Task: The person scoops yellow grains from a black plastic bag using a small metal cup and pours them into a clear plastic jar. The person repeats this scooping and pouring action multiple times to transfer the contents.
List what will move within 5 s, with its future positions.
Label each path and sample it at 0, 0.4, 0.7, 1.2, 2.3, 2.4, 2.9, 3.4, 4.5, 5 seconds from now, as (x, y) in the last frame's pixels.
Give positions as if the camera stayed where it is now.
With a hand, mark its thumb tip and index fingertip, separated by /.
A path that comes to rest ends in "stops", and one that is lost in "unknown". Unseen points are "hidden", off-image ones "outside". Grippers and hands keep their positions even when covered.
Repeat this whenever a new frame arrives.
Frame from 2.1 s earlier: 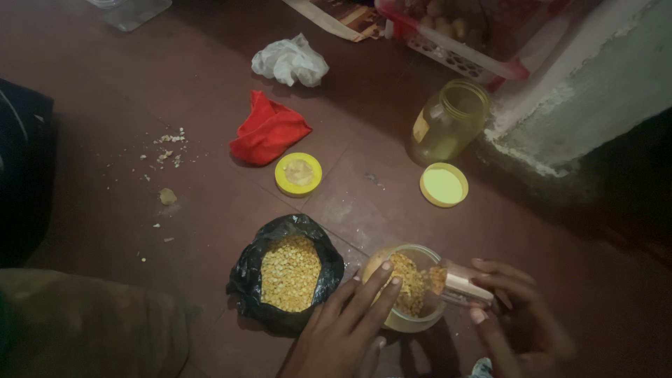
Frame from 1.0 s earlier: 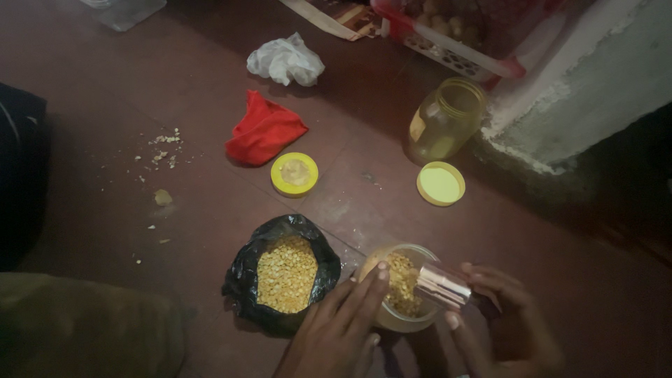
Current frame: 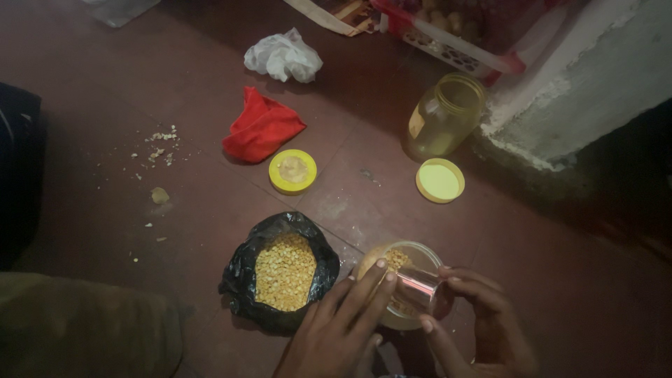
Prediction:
small metal cup: (419, 290) (427, 274) (399, 296) hidden (324, 263) (300, 263) (279, 270) (279, 256) (294, 277) (448, 287)
left hand: (379, 346)/(387, 278) (380, 342)/(387, 278) (377, 341)/(386, 278) (374, 346)/(379, 277) (272, 302)/(247, 243) (247, 283)/(213, 230) (256, 255)/(250, 224) (250, 249)/(249, 244) (241, 256)/(248, 231) (381, 349)/(386, 279)
right hand: (426, 319)/(450, 285) (444, 301)/(472, 276) (446, 291)/(461, 276) (390, 280)/(406, 266) (334, 280)/(354, 232) (301, 287)/(318, 247) (276, 289)/(297, 270) (273, 270)/(287, 256) (280, 305)/(313, 270) (448, 319)/(478, 282)

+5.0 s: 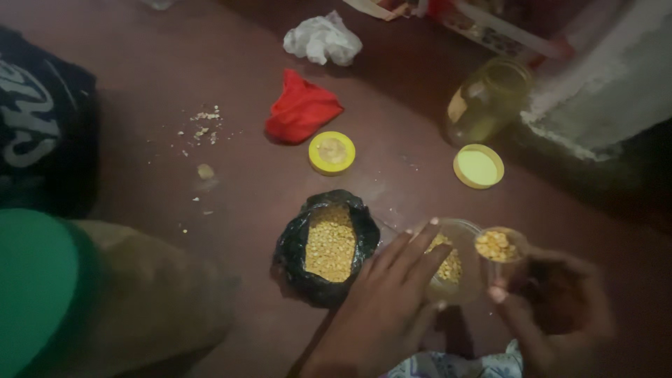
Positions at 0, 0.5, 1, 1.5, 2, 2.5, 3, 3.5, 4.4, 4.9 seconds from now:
right hand: (500, 287)/(532, 252) (517, 289)/(536, 258) (520, 284)/(526, 252) (517, 279)/(521, 247) (518, 278)/(536, 239) (516, 279)/(523, 257) (513, 279)/(526, 252) (515, 279)/(520, 257) (518, 286)/(523, 257) (514, 285)/(516, 257)

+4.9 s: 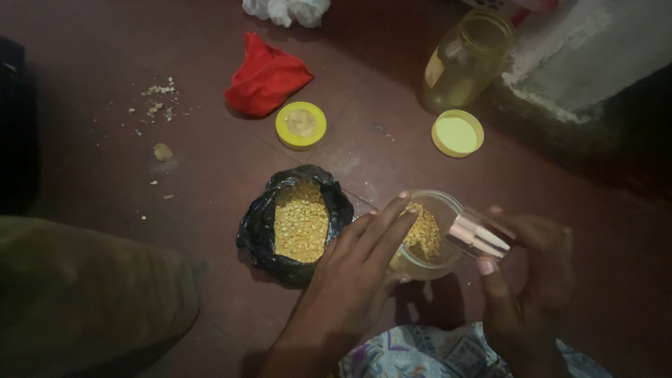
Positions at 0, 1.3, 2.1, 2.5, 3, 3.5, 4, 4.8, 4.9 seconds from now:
small metal cup: (479, 236) (469, 239) (472, 238) (480, 230) (468, 257) (299, 253) (290, 247) (295, 225) (291, 227)
black plastic bag of yellow grains: (296, 225) (296, 225) (298, 221) (290, 212) (281, 217) (288, 219) stops
left hand: (403, 284)/(410, 212) (401, 287)/(406, 214) (329, 265)/(323, 257) (313, 255)/(315, 244) (328, 261)/(316, 241) (273, 248)/(239, 185) (259, 243)/(243, 188) (250, 240)/(249, 192) (247, 236)/(251, 188)
right hand: (487, 258)/(490, 227) (478, 257)/(487, 227) (479, 258)/(492, 224) (484, 256)/(510, 216) (460, 276)/(496, 243) (304, 276)/(312, 244) (297, 268)/(304, 242) (301, 257)/(320, 238) (301, 260)/(322, 241)

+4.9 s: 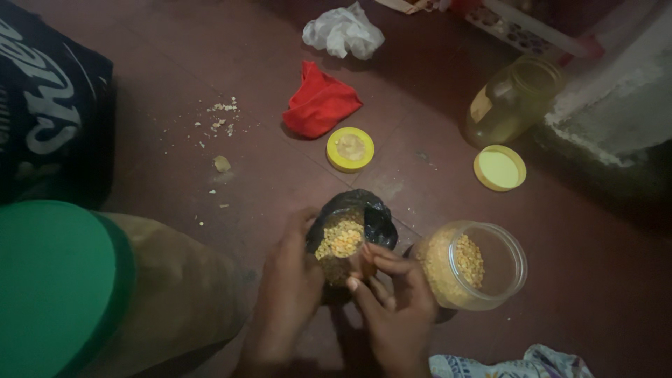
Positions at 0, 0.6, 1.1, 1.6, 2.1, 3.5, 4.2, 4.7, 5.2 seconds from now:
small metal cup: (348, 250) (534, 261) (544, 270) (527, 277) (535, 276) (540, 276) stops
left hand: (308, 255)/(315, 211) (457, 312)/(462, 253) (446, 323)/(468, 269) (446, 318)/(457, 255) (446, 315)/(458, 255) stops
right hand: (356, 283)/(376, 267) (535, 301)/(574, 280) (565, 301)/(588, 274) (548, 303)/(563, 275) (547, 303)/(568, 268) (544, 299)/(560, 270) stops

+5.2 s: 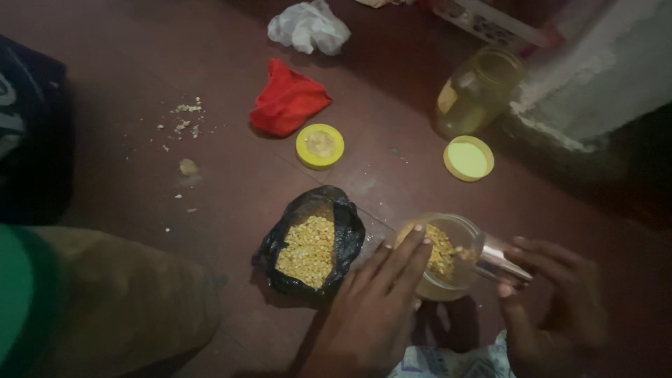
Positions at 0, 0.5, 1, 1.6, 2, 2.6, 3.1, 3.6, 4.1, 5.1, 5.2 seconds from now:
small metal cup: (502, 262) (509, 264) (502, 261) (502, 259) (503, 259) (495, 264) (500, 269) (482, 262) (386, 286) (305, 237) (307, 242)
left hand: (415, 304)/(421, 244) (416, 304)/(424, 243) (415, 305)/(423, 244) (416, 303)/(423, 242) (417, 303)/(425, 242) (410, 309)/(422, 246) (413, 313)/(424, 249) (412, 306)/(423, 245) (293, 240)/(309, 207) (266, 244)/(262, 189) (264, 245)/(267, 190)
right hand: (509, 286)/(518, 259) (512, 285)/(520, 259) (511, 286)/(521, 260) (513, 285)/(518, 259) (509, 283)/(532, 253) (504, 290)/(518, 252) (508, 291)/(515, 252) (498, 289)/(506, 252) (382, 309)/(410, 277) (308, 255)/(317, 233) (308, 253)/(318, 232)

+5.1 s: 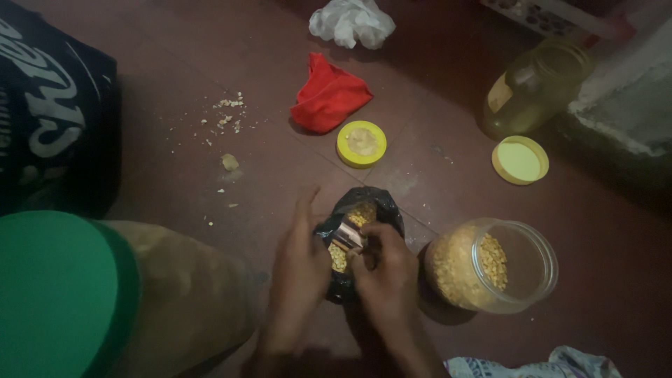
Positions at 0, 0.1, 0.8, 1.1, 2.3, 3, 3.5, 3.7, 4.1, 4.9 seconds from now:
small metal cup: (352, 235) (354, 240) (406, 275) (573, 289) (577, 297) (572, 291) (578, 297) (579, 298) (568, 285) (573, 279)
left hand: (315, 241)/(312, 185) (313, 242)/(317, 186) (327, 237)/(337, 194) (449, 299)/(470, 237) (464, 319)/(488, 267) (461, 318)/(487, 264) (461, 323)/(486, 267) (462, 328)/(488, 266) (464, 325)/(495, 265) (464, 329)/(494, 265)
right hand: (355, 253)/(364, 232) (354, 252)/(365, 231) (401, 309)/(421, 258) (542, 320)/(592, 275) (578, 320)/(618, 302) (575, 317)/(611, 295) (577, 323)/(607, 300) (579, 328)/(605, 300) (571, 312)/(591, 288) (569, 310)/(622, 290)

